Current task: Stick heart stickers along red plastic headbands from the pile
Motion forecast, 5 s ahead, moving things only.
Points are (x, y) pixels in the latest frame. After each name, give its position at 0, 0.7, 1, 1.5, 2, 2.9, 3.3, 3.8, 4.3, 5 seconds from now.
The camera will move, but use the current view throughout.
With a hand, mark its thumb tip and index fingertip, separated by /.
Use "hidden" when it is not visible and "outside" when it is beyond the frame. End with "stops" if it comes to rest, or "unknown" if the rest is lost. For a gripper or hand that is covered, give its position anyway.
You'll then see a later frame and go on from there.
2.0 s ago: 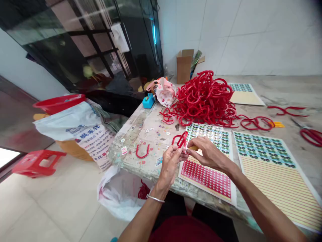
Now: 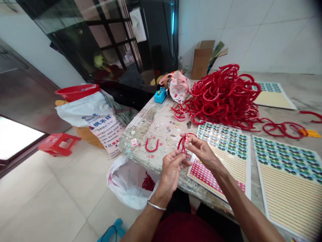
red plastic headband: (182, 142) (184, 141) (185, 141) (185, 141) (185, 140) (187, 139) (185, 140) (195, 146) (264, 170) outside
red heart sticker strip: (186, 141) (189, 140) (189, 140) (189, 141) (190, 140) (190, 141) (187, 145) (202, 142) (276, 175) outside
left hand: (187, 153)/(188, 154) (191, 153)/(190, 154) (192, 154)/(191, 154) (191, 153)/(191, 153) (191, 154)/(192, 154) (191, 151)/(191, 156) (189, 150)/(189, 156) (199, 154)/(199, 162) (272, 184)/(272, 195) outside
right hand: (186, 144)/(187, 147) (188, 143)/(190, 146) (189, 143)/(191, 147) (189, 143)/(192, 147) (189, 143)/(192, 147) (189, 144)/(190, 147) (190, 142)/(187, 141) (201, 144)/(199, 141) (278, 174)/(274, 168) outside

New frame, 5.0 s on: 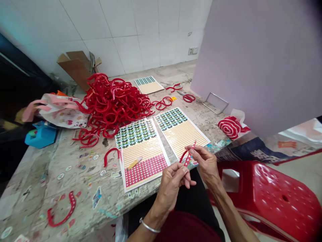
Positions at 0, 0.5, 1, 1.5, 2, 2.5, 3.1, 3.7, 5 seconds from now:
red plastic headband: (184, 155) (203, 170) (173, 159) (171, 155) (175, 157) stops
red heart sticker strip: (190, 154) (210, 157) (183, 143) (180, 143) (179, 150) (176, 160) (177, 156) (176, 154) (179, 159)
left hand: (187, 167)/(191, 177) (213, 184)/(216, 183) (178, 166)/(182, 173) (175, 163)/(179, 170) (178, 165)/(182, 168) (178, 164)/(183, 164) (177, 167)/(183, 167) (174, 166)/(180, 168) (177, 167)/(182, 162)
right hand: (191, 151)/(189, 150) (206, 168)/(203, 165) (178, 159)/(175, 155) (176, 153)/(173, 150) (176, 153)/(174, 151) (176, 155)/(173, 154) (178, 153)/(177, 155) (178, 154)/(175, 154) (182, 158)/(179, 158)

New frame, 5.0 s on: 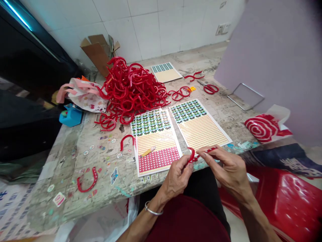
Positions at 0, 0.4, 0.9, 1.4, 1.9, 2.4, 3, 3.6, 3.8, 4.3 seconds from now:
red plastic headband: (192, 154) (194, 155) (195, 155) (194, 155) (196, 156) (195, 151) (195, 156) (193, 160) (179, 157) (104, 156)
red heart sticker strip: (198, 155) (197, 153) (196, 154) (198, 155) (197, 156) (196, 153) (197, 156) (195, 164) (182, 159) (105, 156)
left hand: (195, 164)/(200, 159) (193, 164)/(201, 163) (193, 163)/(198, 169) (193, 162)/(199, 166) (193, 163)/(199, 171) (194, 167)/(200, 174) (193, 170)/(198, 169) (192, 175)/(201, 174) (178, 170)/(186, 171) (111, 160)/(111, 155)
right hand: (202, 155)/(199, 155) (198, 150)/(195, 150) (198, 151)/(193, 150) (203, 152)/(198, 150) (199, 151)/(194, 149) (196, 160)/(194, 145) (196, 161)/(201, 150) (198, 153)/(198, 155) (186, 145)/(182, 148) unknown

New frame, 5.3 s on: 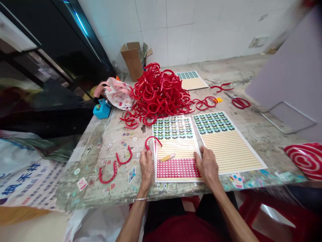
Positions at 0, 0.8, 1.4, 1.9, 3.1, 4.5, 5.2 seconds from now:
red plastic headband: (152, 138) (167, 133) (180, 140) (187, 140) (177, 140) (167, 142) (168, 143)
small yellow craft knife: (167, 158) (167, 158) (196, 153) (201, 153) (195, 150) hidden hidden
sticker sheet with red heart and green strips: (176, 147) (192, 146) stops
left hand: (150, 151)/(151, 151) (166, 145)/(166, 145) (175, 156)/(175, 155) (185, 158)/(184, 156) (174, 155)/(176, 156) (170, 157)/(171, 155) (170, 157)/(171, 156)
right hand: (196, 153)/(199, 148) (208, 150)/(211, 144) (197, 154)/(196, 154) (195, 153)/(193, 153) (195, 145)/(193, 151) (176, 156)/(178, 156) (177, 155)/(177, 157)

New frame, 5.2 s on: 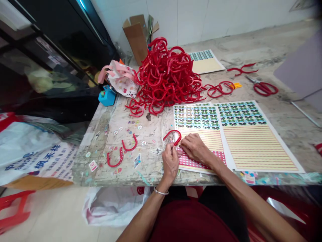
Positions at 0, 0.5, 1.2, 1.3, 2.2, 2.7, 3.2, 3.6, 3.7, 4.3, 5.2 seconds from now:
red plastic headband: (174, 132) (175, 132) (198, 125) (200, 126) (209, 131) (213, 140) (212, 140) (212, 140) (212, 140) (211, 140) (211, 145)
red heart sticker strip: hidden hidden (201, 141) (202, 142) (239, 137) (221, 139) (220, 140) (220, 138) (220, 139) (219, 139) (232, 139)
small yellow craft knife: hidden (188, 142) (212, 136) (213, 137) hidden hidden hidden hidden hidden hidden hidden
left hand: (175, 147)/(177, 146) (176, 147)/(178, 146) (192, 137)/(196, 140) (194, 137)/(198, 139) (204, 145)/(207, 147) (213, 153)/(217, 154) (213, 153)/(216, 154) (213, 153)/(216, 155) (212, 153)/(216, 155) (213, 152)/(215, 157) (213, 154)/(215, 162)
right hand: (182, 146)/(183, 148) (184, 144)/(187, 144) (203, 141)/(205, 140) (205, 140)/(209, 139) (233, 139)/(228, 138) (218, 142)/(217, 143) (216, 142)/(213, 142) (215, 142)/(213, 143) (214, 142)/(212, 142) (214, 142)/(211, 139) (219, 142)/(213, 142)

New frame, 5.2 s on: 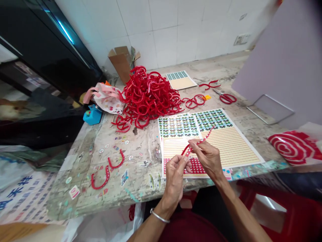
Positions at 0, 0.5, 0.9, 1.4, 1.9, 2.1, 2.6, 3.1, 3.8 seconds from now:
red plastic headband: (186, 149) (189, 152) (189, 151) (191, 153) (194, 153) (197, 160) (199, 163) (200, 160) (202, 162)
red heart sticker strip: (200, 142) (202, 140) (199, 138) (202, 140) (200, 143) (201, 147) (202, 153) (202, 159) (204, 162)
left hand: (187, 157)/(190, 163) (191, 157)/(195, 163) (195, 159)/(195, 163) (195, 163)/(194, 171) (197, 162)/(198, 172) (198, 166)/(204, 171) (201, 167)/(204, 173) (202, 166)/(205, 170) (203, 169)/(209, 174)
right hand: (192, 146)/(188, 146) (191, 149)/(188, 146) (193, 150)/(189, 147) (196, 149)/(192, 147) (195, 158)/(192, 149) (197, 155)/(192, 149) (198, 159)/(194, 156) (205, 159)/(198, 155) (205, 156)/(199, 154)

